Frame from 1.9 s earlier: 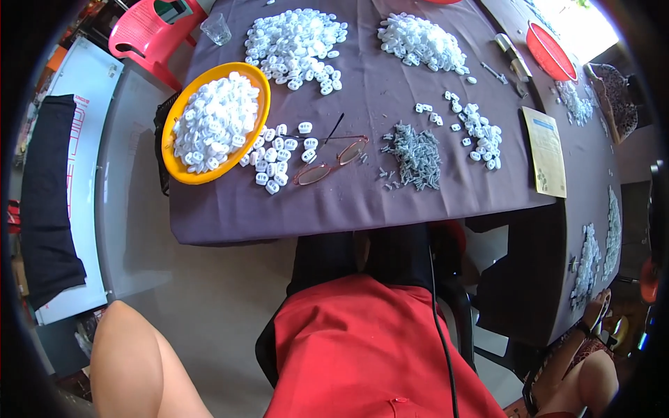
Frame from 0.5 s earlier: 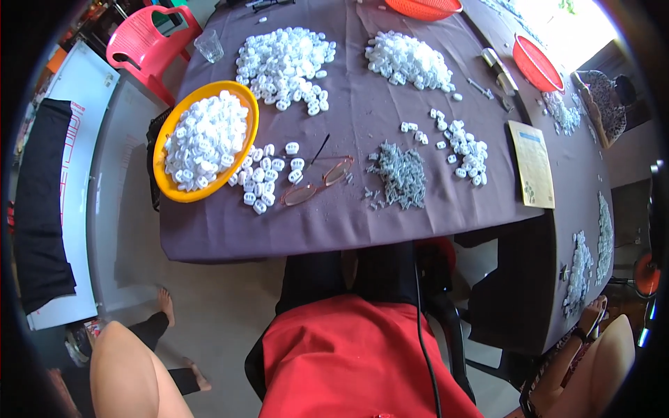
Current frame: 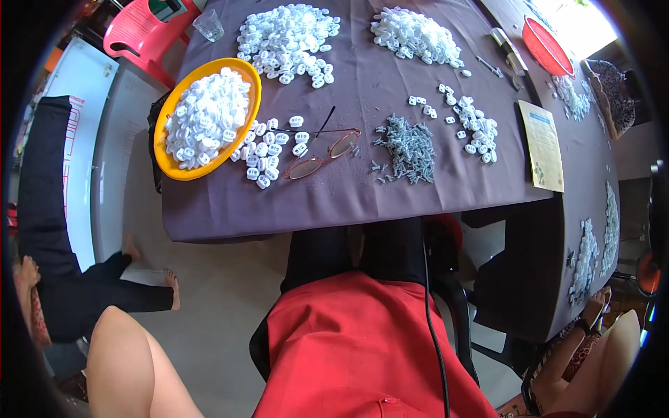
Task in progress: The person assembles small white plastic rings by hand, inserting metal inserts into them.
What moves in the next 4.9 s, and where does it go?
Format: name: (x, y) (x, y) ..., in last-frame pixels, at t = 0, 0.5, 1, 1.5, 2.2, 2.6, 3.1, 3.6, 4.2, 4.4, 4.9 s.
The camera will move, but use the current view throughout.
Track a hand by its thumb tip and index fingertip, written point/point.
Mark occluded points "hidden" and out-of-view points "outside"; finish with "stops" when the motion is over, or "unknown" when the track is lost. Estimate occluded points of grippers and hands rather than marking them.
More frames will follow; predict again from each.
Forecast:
black plastic armchair: (453, 298) (453, 298) (449, 314) (435, 301) (435, 303) (441, 307) (441, 294) (448, 300) (448, 295) (439, 305) (440, 308)

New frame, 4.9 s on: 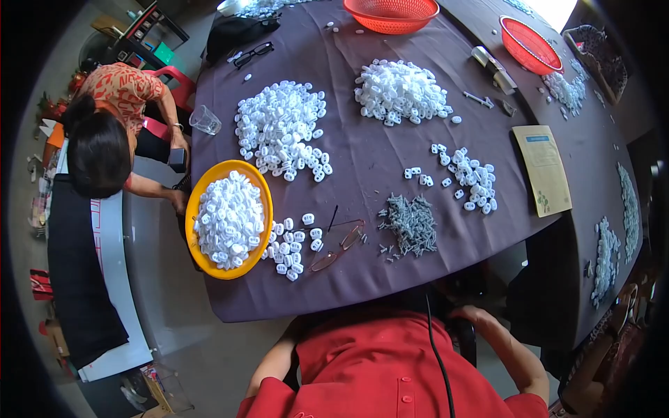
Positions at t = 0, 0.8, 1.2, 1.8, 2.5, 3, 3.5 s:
red-framed eyeglasses: (339, 249) (339, 249) (339, 249) (341, 245) (364, 262) (327, 307) outside
left hand: (306, 313)/(305, 303) (306, 304)/(300, 291) (314, 322)/(311, 319) (331, 265)/(317, 256) (345, 269)/(345, 265) (282, 291)/(278, 278) outside
right hand: (448, 318)/(445, 320) (449, 301)/(448, 297) (462, 287)/(467, 290) (354, 211)/(365, 208) (382, 213)/(385, 211) (389, 267)/(388, 266) outside

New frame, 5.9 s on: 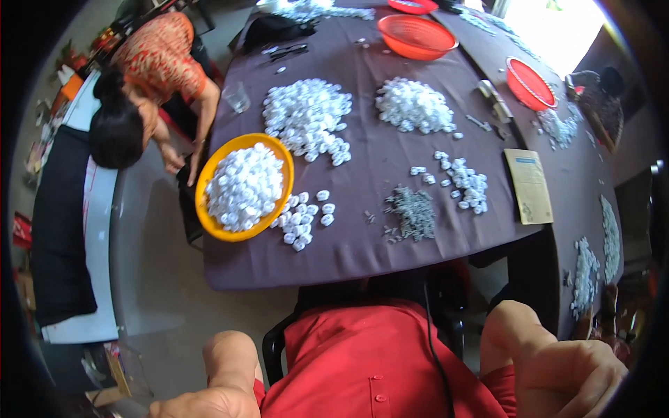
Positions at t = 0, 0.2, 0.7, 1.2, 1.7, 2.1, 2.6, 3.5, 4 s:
handful of white plastic rings: (299, 219) (299, 219) (299, 219) (299, 219) (299, 219) (291, 225) (294, 236) (312, 208) (266, 179)

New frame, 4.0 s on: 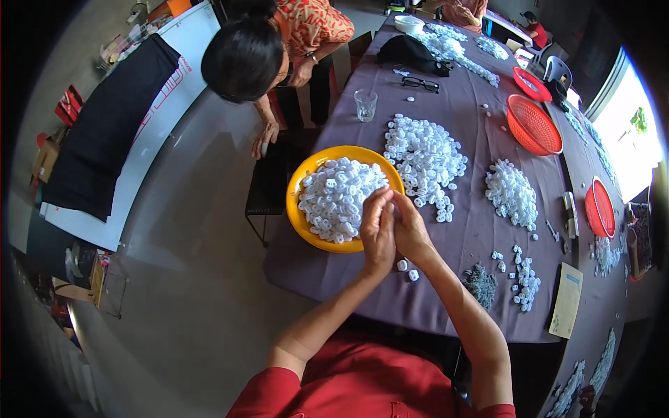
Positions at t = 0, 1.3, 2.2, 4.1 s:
handful of white plastic rings: (391, 212) (347, 201) hidden hidden
small bunch of white plastic rings: (408, 270) (408, 270) (423, 265) (420, 258)
left hand: (387, 204)/(391, 192) (322, 195)/(333, 175) (395, 271)/(401, 252) (394, 258)/(402, 240)
right hand: (387, 212)/(387, 193) (383, 201)/(376, 193) (414, 279)/(415, 245) (401, 257)/(402, 249)

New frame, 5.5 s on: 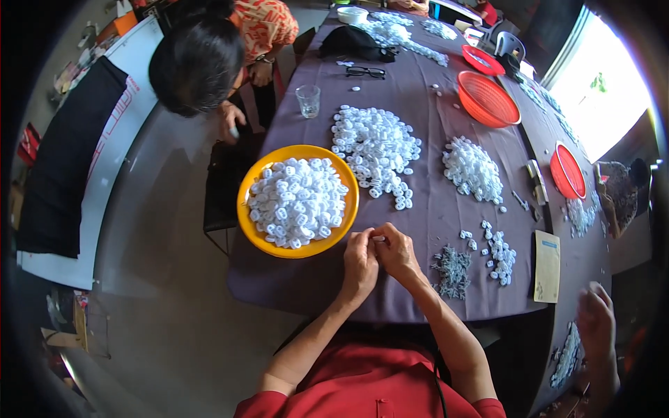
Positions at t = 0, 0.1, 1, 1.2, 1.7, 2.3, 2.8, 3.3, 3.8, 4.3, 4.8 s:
small bunch of white plastic rings: (376, 240) (377, 242) (305, 195) hidden hidden hidden hidden hidden hidden hidden hidden
left hand: (370, 239)/(373, 229) (369, 240)/(372, 228) (296, 200)/(298, 181) (299, 212)/(303, 198) (364, 282)/(372, 275) (350, 275)/(356, 266) (337, 269)/(339, 257) (331, 265)/(334, 253) (329, 265)/(329, 248) (339, 269)/(340, 256) (339, 273)/(345, 262)
right hand: (378, 238)/(375, 233) (378, 237)/(374, 232) (308, 198)/(300, 187) (322, 225)/(316, 217) (375, 305)/(370, 302) (403, 339)/(400, 336) (429, 337)/(428, 330) (431, 333)/(431, 329) (432, 326)/(431, 324) (431, 326)/(430, 324) (442, 330)/(442, 325)

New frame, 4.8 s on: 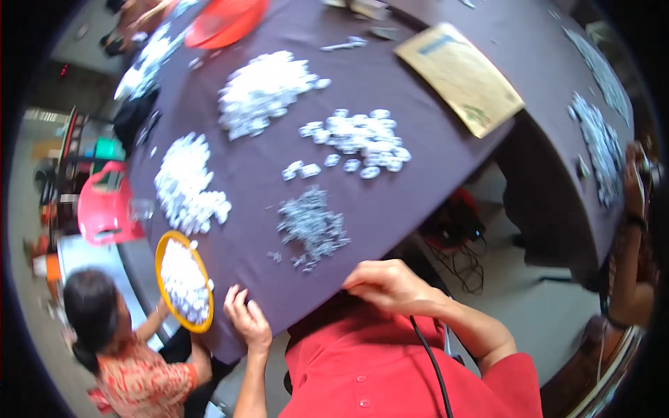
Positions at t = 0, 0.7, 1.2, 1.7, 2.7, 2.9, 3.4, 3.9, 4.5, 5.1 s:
left hand: (249, 303)/(244, 291) (292, 284)/(280, 268) (295, 280)/(283, 266) (296, 277)/(285, 265) (310, 270)/(297, 253) (314, 264)/(303, 247) (320, 260)/(312, 246) (324, 260)/(304, 241) (334, 259)/(320, 240) (300, 279)/(284, 263)
right hand: (356, 291)/(351, 287) (306, 245)/(295, 199) (294, 251)/(278, 225) (309, 238)/(287, 206) (309, 208)/(284, 197) (306, 208)/(283, 202) (300, 237)/(281, 235) (311, 238)/(300, 227) (316, 239)/(307, 225) (295, 259)/(276, 250)

